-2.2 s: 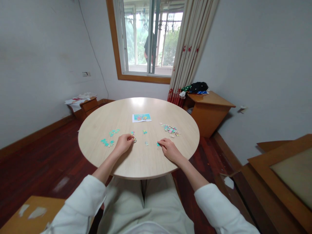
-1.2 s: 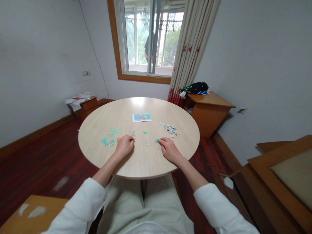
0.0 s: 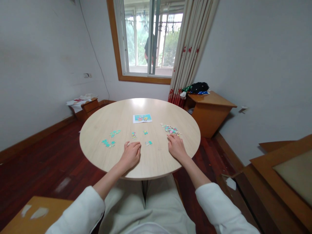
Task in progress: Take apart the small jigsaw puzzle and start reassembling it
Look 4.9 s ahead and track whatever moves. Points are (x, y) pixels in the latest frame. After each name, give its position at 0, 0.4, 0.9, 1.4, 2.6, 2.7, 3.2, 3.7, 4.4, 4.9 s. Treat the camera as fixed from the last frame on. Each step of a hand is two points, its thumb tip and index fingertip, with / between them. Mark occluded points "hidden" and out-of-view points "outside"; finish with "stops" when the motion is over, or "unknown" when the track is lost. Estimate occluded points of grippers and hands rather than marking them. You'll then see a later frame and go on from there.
green puzzle piece with white back: hidden hidden hidden (171, 137) (159, 143) (160, 143) (169, 137) (167, 138) (166, 138) (156, 136)
left hand: (138, 149)/(143, 147) (152, 149)/(152, 145) (155, 154)/(154, 147) (142, 162)/(143, 162) (139, 151)/(141, 149) (142, 152)/(143, 151) (162, 156)/(162, 150) (148, 158)/(150, 157) (133, 149)/(136, 145) (136, 151)/(140, 148)
right hand: (171, 142)/(166, 136) (174, 141)/(170, 138) (173, 141)/(170, 138) (174, 141)/(171, 137) (159, 144)/(158, 143) (160, 144)/(158, 143) (171, 138)/(169, 136) (168, 138)/(167, 140) (169, 135)/(166, 136) (159, 141)/(155, 137)

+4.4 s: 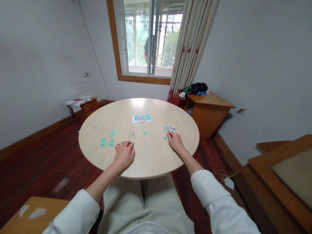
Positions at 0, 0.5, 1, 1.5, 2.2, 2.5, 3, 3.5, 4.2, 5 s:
green puzzle piece with white back: (165, 138) (155, 136) (147, 135) stops
pink puzzle piece: hidden hidden hidden hidden (163, 133) (162, 135) (149, 136) (135, 138) stops
left hand: (133, 149)/(135, 144) (135, 151)/(140, 148) (135, 151)/(139, 148) (135, 151)/(139, 151) (135, 152)/(139, 152) (135, 152)/(139, 152) (135, 151)/(139, 152) (134, 150)/(138, 150) (141, 143)/(142, 144) (132, 141)/(134, 146)
right hand: (169, 135)/(166, 136) (158, 141)/(155, 137) (151, 140)/(148, 137) (162, 134)/(160, 130) (165, 134)/(164, 132) (161, 135)/(160, 136) (151, 134)/(152, 136) (148, 135)/(145, 135) (161, 133)/(161, 137) (162, 141)/(157, 139)

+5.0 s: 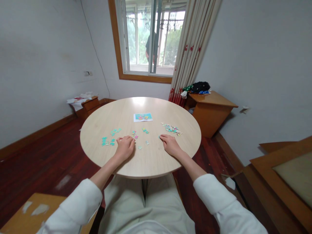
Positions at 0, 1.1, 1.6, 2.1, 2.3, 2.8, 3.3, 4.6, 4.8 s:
teal puzzle piece: (160, 137) (156, 136) (138, 132) (122, 130) stops
left hand: (133, 140)/(135, 145) (140, 146)/(143, 147) (137, 141)/(140, 142) (128, 139)/(132, 141) (127, 136)/(130, 135) (128, 135)/(128, 136) (135, 137)/(134, 143) (147, 138)/(149, 140) (145, 137)/(149, 138)
right hand: (164, 141)/(158, 138) (159, 140)/(156, 137) (151, 128)/(152, 129) (127, 130)/(125, 127) (145, 124)/(142, 119) (167, 130)/(165, 129) (161, 130)/(159, 129) (157, 133)/(155, 132) (158, 135)/(154, 135)

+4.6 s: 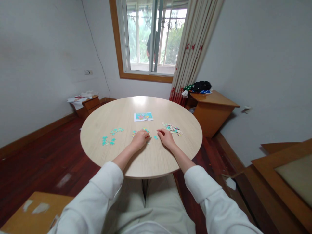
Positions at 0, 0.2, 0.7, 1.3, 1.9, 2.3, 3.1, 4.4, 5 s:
teal puzzle piece: (156, 137) (156, 137) (157, 137) (157, 137) (156, 137) (152, 142) hidden hidden hidden
left hand: (147, 137)/(150, 139) (146, 137)/(149, 138) (150, 138)/(152, 142) (133, 139)/(137, 140) (132, 139)/(137, 138) (141, 146)/(144, 147) (135, 168)/(142, 162) (125, 143)/(127, 138) (141, 144)/(144, 141)
right hand: (158, 133)/(156, 132) (159, 135)/(155, 134) (157, 138)/(153, 137) (158, 139)/(154, 138) (158, 141)/(152, 139) (159, 146)/(151, 144) (161, 146)/(154, 143) (171, 130)/(170, 131) (171, 128)/(171, 131)

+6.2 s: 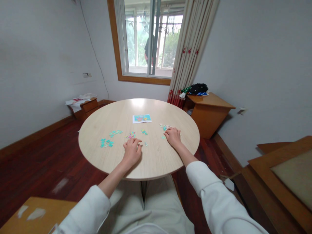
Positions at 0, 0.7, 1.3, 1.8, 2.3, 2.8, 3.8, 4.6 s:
left hand: (138, 146)/(142, 143) (138, 146)/(142, 143) (138, 146)/(142, 143) (138, 146)/(142, 143) (138, 146)/(142, 143) (138, 146)/(142, 144) (137, 146)/(137, 148) (136, 145)/(135, 149)
right hand: (165, 133)/(164, 134) (164, 133)/(164, 133) (163, 134)/(164, 133) (155, 135)/(153, 135) (158, 133)/(156, 132) (165, 138)/(161, 139) (164, 137)/(160, 137) (165, 140)/(160, 140)

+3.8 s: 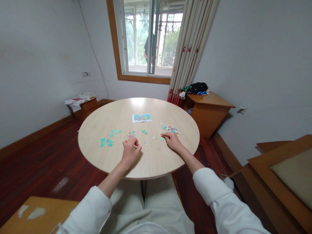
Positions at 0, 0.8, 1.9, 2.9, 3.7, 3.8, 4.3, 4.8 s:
green patterned puzzle piece: (161, 138) (163, 138) (148, 143) stops
left hand: (137, 146)/(137, 147) (136, 145)/(135, 148) (135, 146)/(136, 145) (133, 145)/(137, 146) (136, 151)/(140, 150) (135, 154)/(140, 153) (132, 153)/(135, 151) (132, 152)/(134, 151)
right hand: (164, 136)/(160, 136) (165, 139)/(160, 139) (156, 143)/(151, 141) (161, 137)/(158, 138) (157, 141)/(156, 140) stops

